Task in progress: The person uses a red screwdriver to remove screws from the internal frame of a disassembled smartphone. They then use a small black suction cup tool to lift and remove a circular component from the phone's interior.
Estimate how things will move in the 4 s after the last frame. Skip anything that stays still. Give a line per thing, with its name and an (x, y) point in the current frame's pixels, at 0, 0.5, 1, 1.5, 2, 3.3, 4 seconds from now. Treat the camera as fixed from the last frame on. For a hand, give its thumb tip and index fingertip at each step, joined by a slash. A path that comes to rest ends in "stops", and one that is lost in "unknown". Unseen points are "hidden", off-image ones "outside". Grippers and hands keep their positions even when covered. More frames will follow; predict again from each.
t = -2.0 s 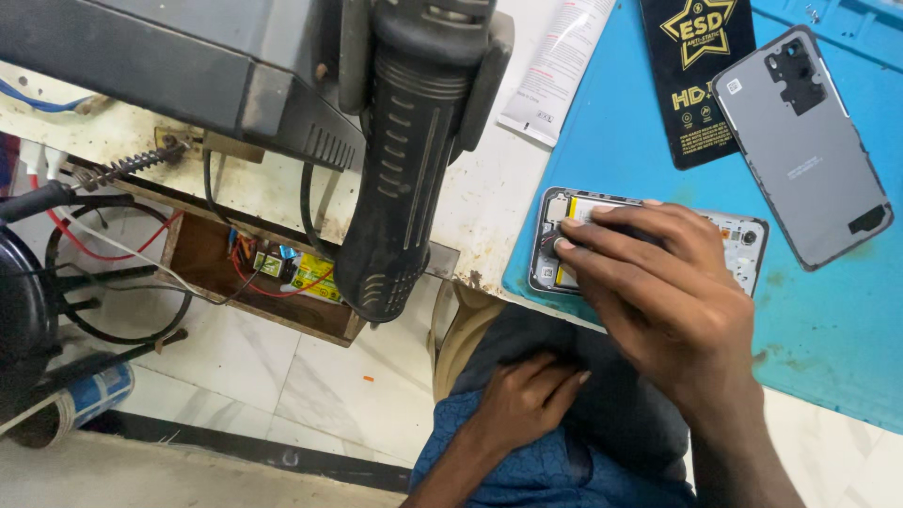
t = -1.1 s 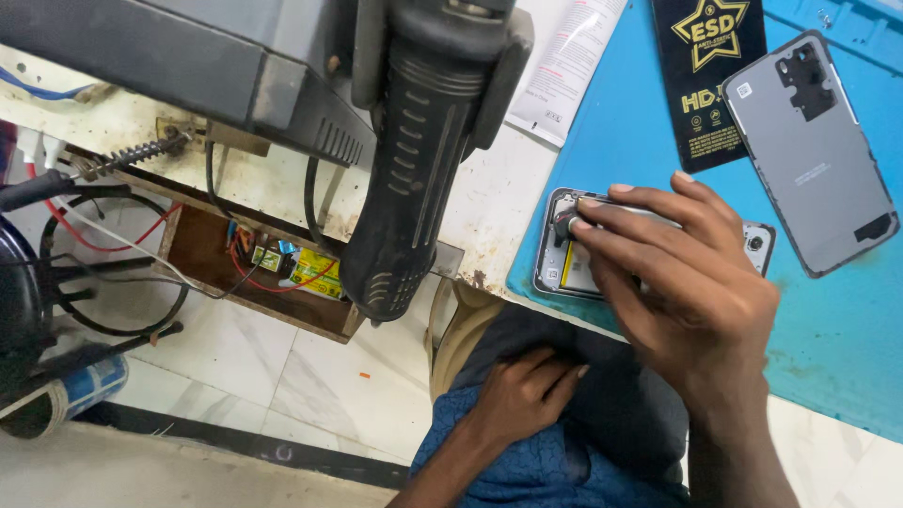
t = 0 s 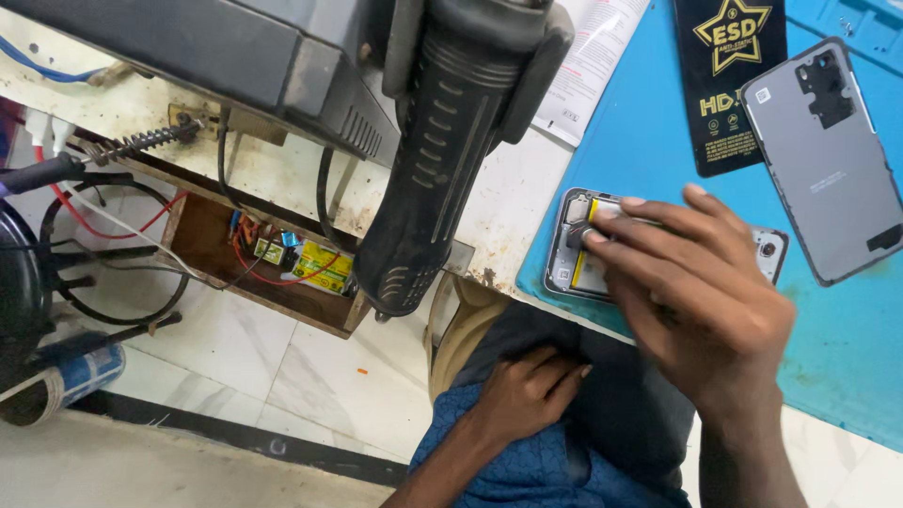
small round black magnet tool: (580, 236) (561, 250) (573, 226) (557, 221) (548, 238) (587, 228) (563, 278)
right hand: (606, 264)/(599, 241) (583, 278)/(574, 255) (592, 258)/(585, 239) (585, 250)/(576, 229) (581, 266)/(570, 242) (612, 256)/(602, 234) (591, 302)/(583, 284)

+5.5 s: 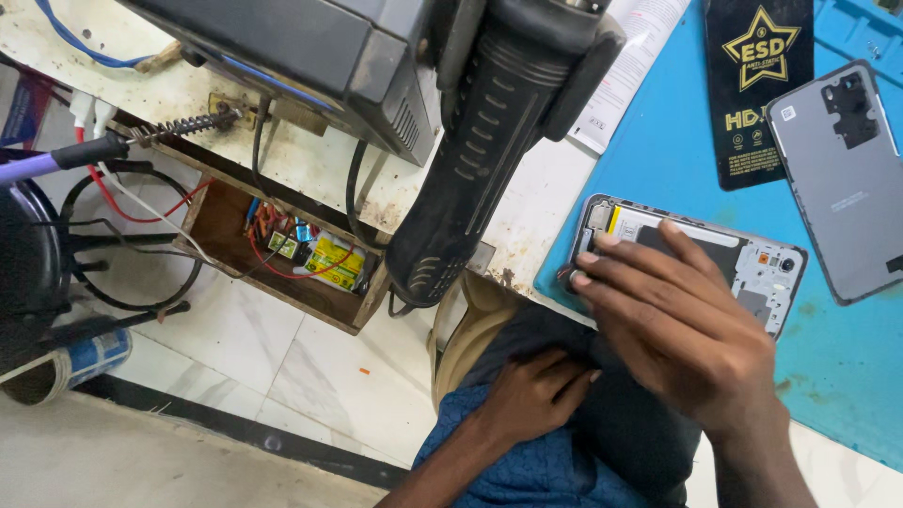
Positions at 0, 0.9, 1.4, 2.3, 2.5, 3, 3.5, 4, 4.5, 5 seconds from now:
small round black magnet tool: (567, 278) (826, 327) (850, 316) (889, 299) (881, 291) (897, 229) (879, 207) (873, 204) (877, 203) (851, 210)
left hand: (591, 380)/(586, 374) (802, 327)/(885, 279) (863, 373)/outside (900, 301)/outside outside (875, 231)/(892, 200) (866, 220)/(883, 176) (858, 218)/(879, 174) (855, 215)/(879, 173) (843, 214)/(867, 173)
right hand: (597, 307)/(587, 282) (848, 341)/(810, 304) (871, 351)/(858, 328) (875, 304)/(848, 293) (873, 299)/(843, 295) outside/(878, 191) outside outside outside (846, 243)/(891, 216)

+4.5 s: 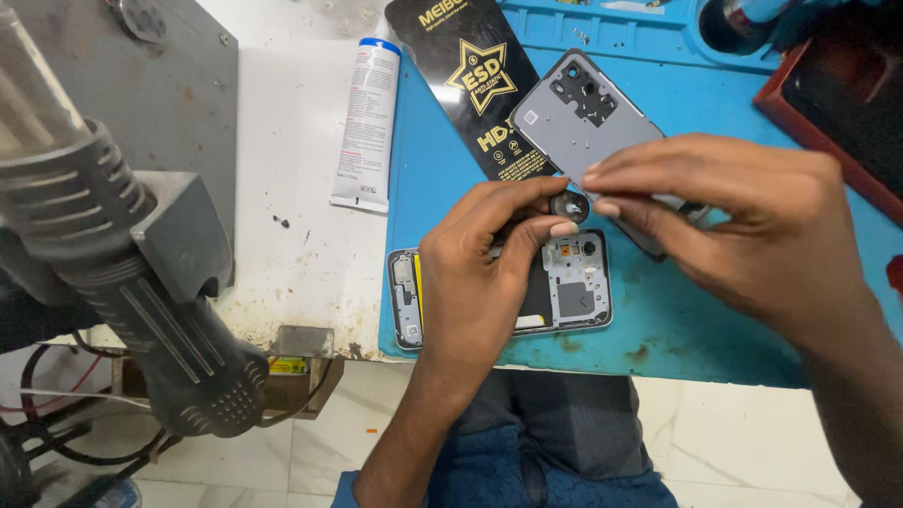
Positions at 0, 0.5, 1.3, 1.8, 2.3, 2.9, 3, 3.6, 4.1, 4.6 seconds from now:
small round black magnet tool: (569, 206) (562, 214) (444, 288) (380, 329) (354, 272) (367, 277) (378, 264) (368, 295) (365, 308) (363, 303)
left hand: (558, 221)/(558, 181) (552, 222)/(550, 184) (468, 333)/(468, 314) (413, 418)/(396, 397) (478, 402)/(473, 382) (486, 392)/(483, 369) stops
right hand: (614, 205)/(604, 174) (582, 238)/(594, 207) (550, 307)/(528, 292) (415, 361)/(391, 340) (379, 285)/(368, 266) (398, 293)/(383, 278) (401, 276)/(393, 262) (397, 311)/(380, 295) (394, 328)/(377, 313) (394, 321)/(377, 307)

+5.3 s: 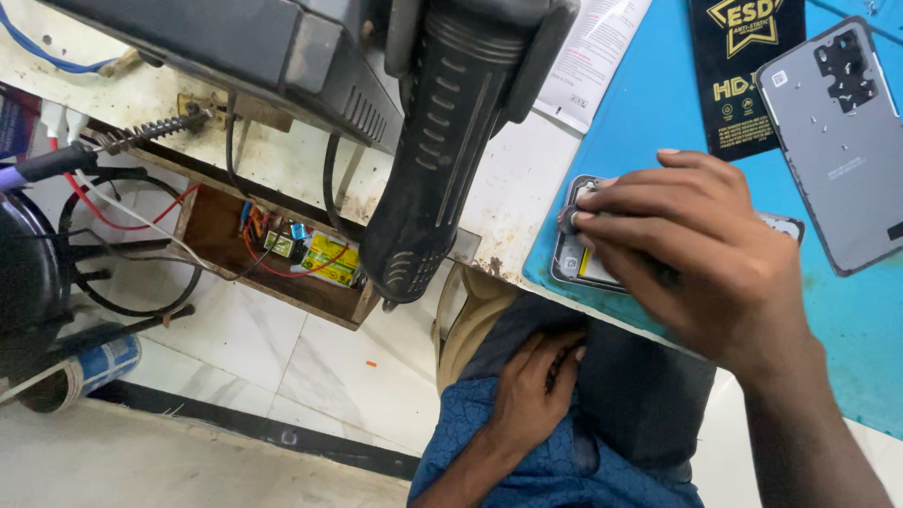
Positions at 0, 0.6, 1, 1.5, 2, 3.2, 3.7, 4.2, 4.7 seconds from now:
small round black magnet tool: (569, 220) (584, 199) (727, 200) outside outside (799, 300) (793, 301) (797, 297) outside
left hand: (574, 353)/(579, 333) (575, 354)/(579, 334) (599, 306)/(557, 262) (575, 212)/(560, 221) (855, 132)/(899, 101) (808, 325)/(856, 280) (802, 323)/(813, 283) (799, 320)/(819, 281) (865, 151)/(877, 127)
right hand: (596, 249)/(593, 230) (604, 227)/(603, 202) (744, 214)/(739, 206) outside outside (819, 314)/(798, 278) (807, 313)/(791, 277) (811, 313)/(797, 279) outside

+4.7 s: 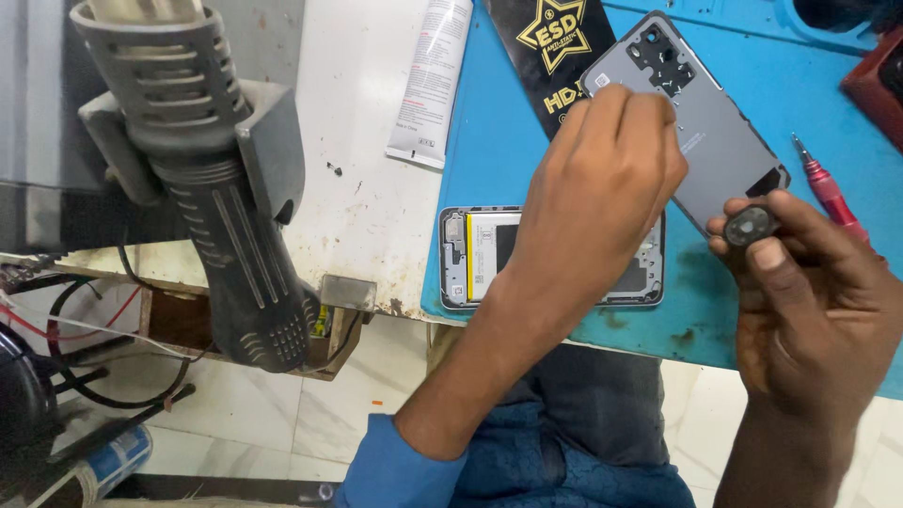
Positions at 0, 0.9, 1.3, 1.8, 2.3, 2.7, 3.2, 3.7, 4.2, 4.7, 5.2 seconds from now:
small round black magnet tool: (749, 226) (429, 224) (425, 230) (431, 253) (445, 258) (444, 249) (389, 222) (398, 220) stops
red screwdriver: (830, 195) (830, 195) (830, 195) (830, 195) (830, 195) (830, 195) (828, 231) outside (651, 256) (591, 254) (541, 287)
opened smartphone with exposed battery: (552, 257) (552, 257) (552, 257) (552, 257) (552, 257) (552, 257) (549, 256) (613, 265) (634, 275) stops
left hand: (664, 143)/(660, 123) (475, 408)/(470, 395) (479, 397)/(477, 384) (476, 392)/(472, 386) (459, 317)/(421, 280) (450, 265)/(429, 230) (509, 316)/(436, 200) (576, 334)/(539, 200) (557, 315)/(530, 196) (470, 273)/(514, 201) (493, 296)/(528, 277)
right hand: (763, 239)/(764, 209) (466, 250)/(445, 225) (469, 249)/(447, 229) (477, 272)/(450, 253) (698, 216)/(699, 183) (840, 276)/(859, 261) (814, 253)/(859, 224) (893, 300)/outside (637, 266)/(742, 245) (606, 252)/(699, 240) (601, 318)/(631, 293)

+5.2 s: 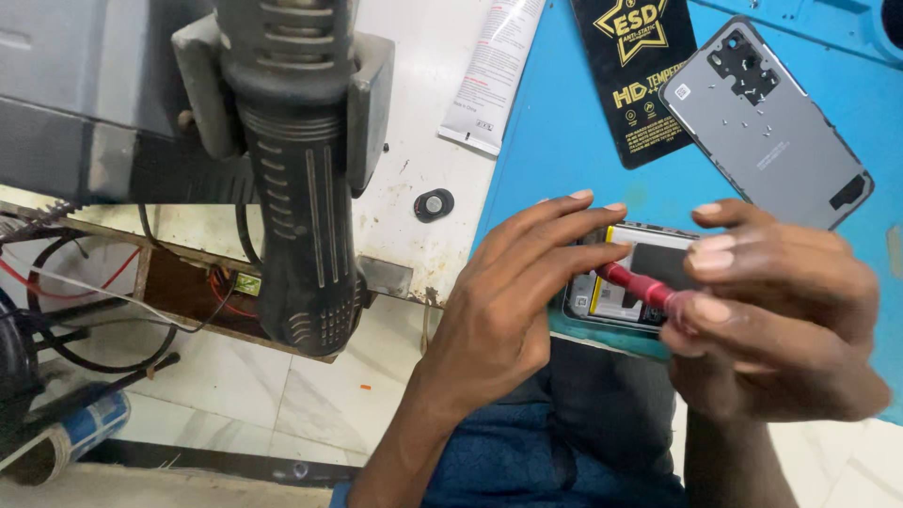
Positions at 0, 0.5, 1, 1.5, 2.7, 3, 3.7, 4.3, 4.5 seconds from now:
small round black magnet tool: (433, 205) (433, 205) (441, 197) (585, 263) (674, 293) (581, 275) (536, 208) (769, 384) (766, 392)
red screwdriver: (645, 289) (664, 282) (815, 253) (801, 261) (769, 320) (889, 224) outside (844, 366) (840, 388)
left hand: (536, 291)/(582, 274) (496, 260)/(534, 266) (437, 226)/(439, 174) (587, 293)/(593, 243) (674, 315)/(699, 298) (622, 312)/(607, 247) (551, 233)/(554, 182) (770, 376)/(745, 349) (761, 375)/(742, 356)
right hand: (662, 323)/(699, 300) (703, 311)/(732, 290) (843, 277)/(817, 261) (824, 270)/(807, 251) (688, 313)/(712, 297) (831, 198)/(839, 188) outside (782, 403)/(776, 362) (761, 418)/(779, 384)

